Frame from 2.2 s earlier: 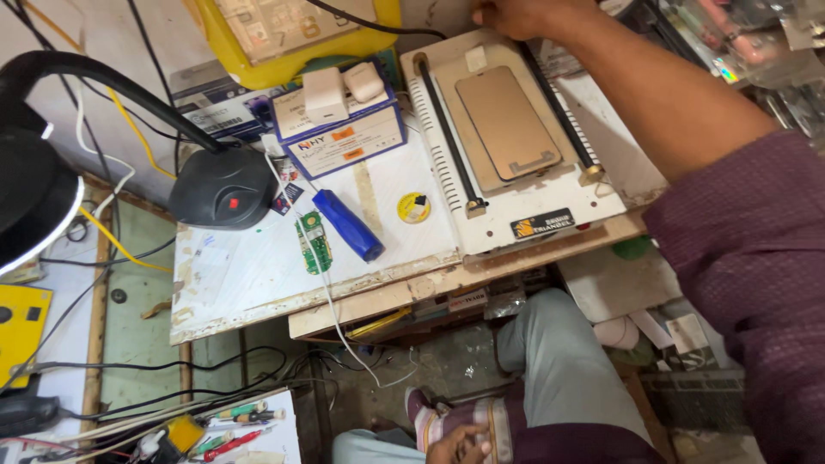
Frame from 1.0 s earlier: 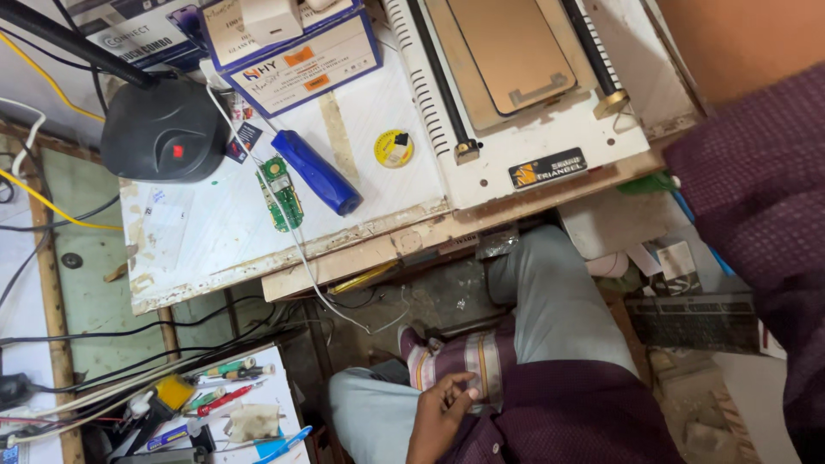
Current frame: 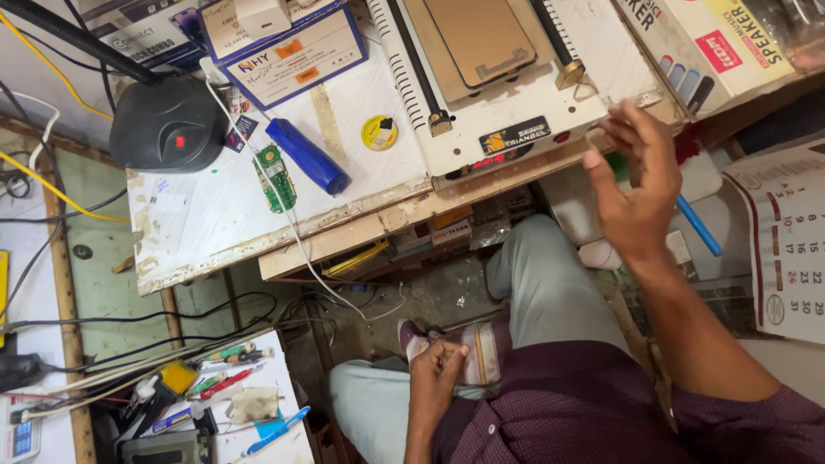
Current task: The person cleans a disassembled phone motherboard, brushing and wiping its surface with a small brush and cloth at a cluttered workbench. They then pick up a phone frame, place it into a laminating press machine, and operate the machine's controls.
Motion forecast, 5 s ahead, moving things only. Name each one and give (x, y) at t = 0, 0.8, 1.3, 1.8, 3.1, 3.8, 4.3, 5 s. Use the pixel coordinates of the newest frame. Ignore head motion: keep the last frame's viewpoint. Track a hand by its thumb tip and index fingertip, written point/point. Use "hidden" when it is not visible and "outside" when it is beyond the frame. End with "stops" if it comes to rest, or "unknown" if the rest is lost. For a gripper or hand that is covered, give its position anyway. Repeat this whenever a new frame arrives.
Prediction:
gold-backed phone screen panel: (482, 28) (482, 28) (482, 28) (471, 17) outside (536, 9) (543, 35) (535, 10)
left hand: (464, 353)/(466, 348) (442, 313)/(433, 302) (491, 325)/(487, 313) (477, 345)/(473, 334) (430, 71)/(418, 55) (453, 109)/(445, 88) (462, 107)/(444, 74) (458, 108)/(441, 74)
right hand: (595, 158)/(620, 122) (498, 294)/(504, 288) (524, 102)/(516, 63) (519, 81)/(523, 70) outside (593, 83)/(598, 65) (582, 78)/(587, 62) (571, 64)/(578, 54)

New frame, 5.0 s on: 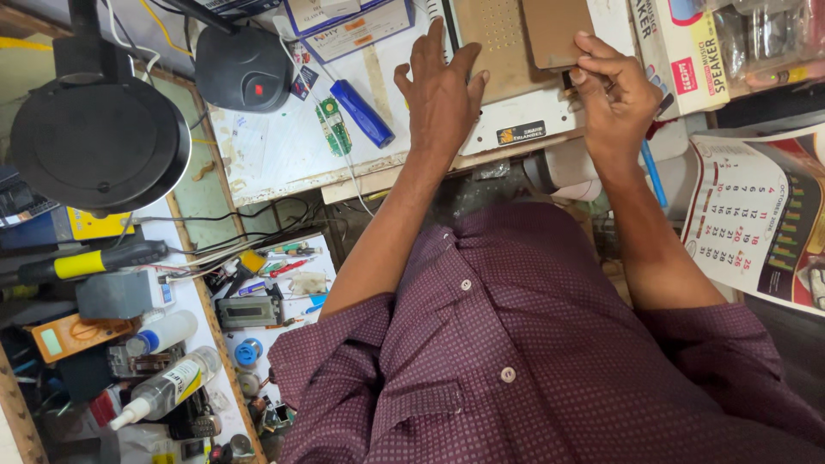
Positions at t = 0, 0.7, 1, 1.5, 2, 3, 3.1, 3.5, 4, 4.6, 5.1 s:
gold-backed phone screen panel: (557, 22) (523, 22) (506, 23) (510, 26) (506, 29) (503, 29) (504, 29) (501, 25) stops
left hand: (483, 79)/(474, 49) (484, 80)/(475, 50) (484, 82)/(475, 50) (482, 84)/(475, 51) (478, 83)/(475, 51) (484, 77)/(476, 56) (494, 83)/(475, 57) (505, 91)/(476, 57) stops
right hand: (576, 69)/(583, 62) (549, 69)/(551, 58) (531, 72)/(532, 61) (527, 81)/(529, 78) (528, 82)/(528, 80) (521, 116)/(526, 89) (521, 117)/(526, 89) (521, 119)/(524, 89) (520, 115)/(526, 90) stops

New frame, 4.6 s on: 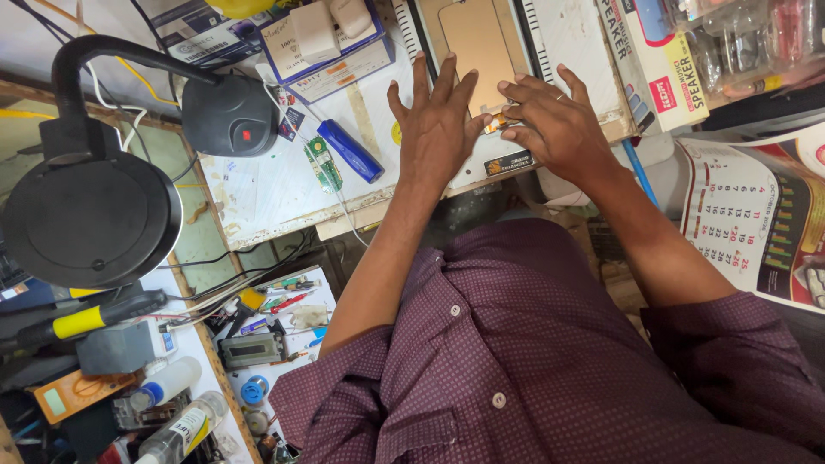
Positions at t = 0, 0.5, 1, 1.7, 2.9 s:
left hand: (489, 120)/(471, 75) (488, 120)/(469, 74) (484, 122)/(468, 75) (481, 121)/(464, 73) (407, 141)/(399, 149)
right hand: (503, 137)/(508, 117) (503, 138)/(508, 116) (560, 90)/(558, 69) (556, 163)/(569, 132) (539, 164)/(556, 139)

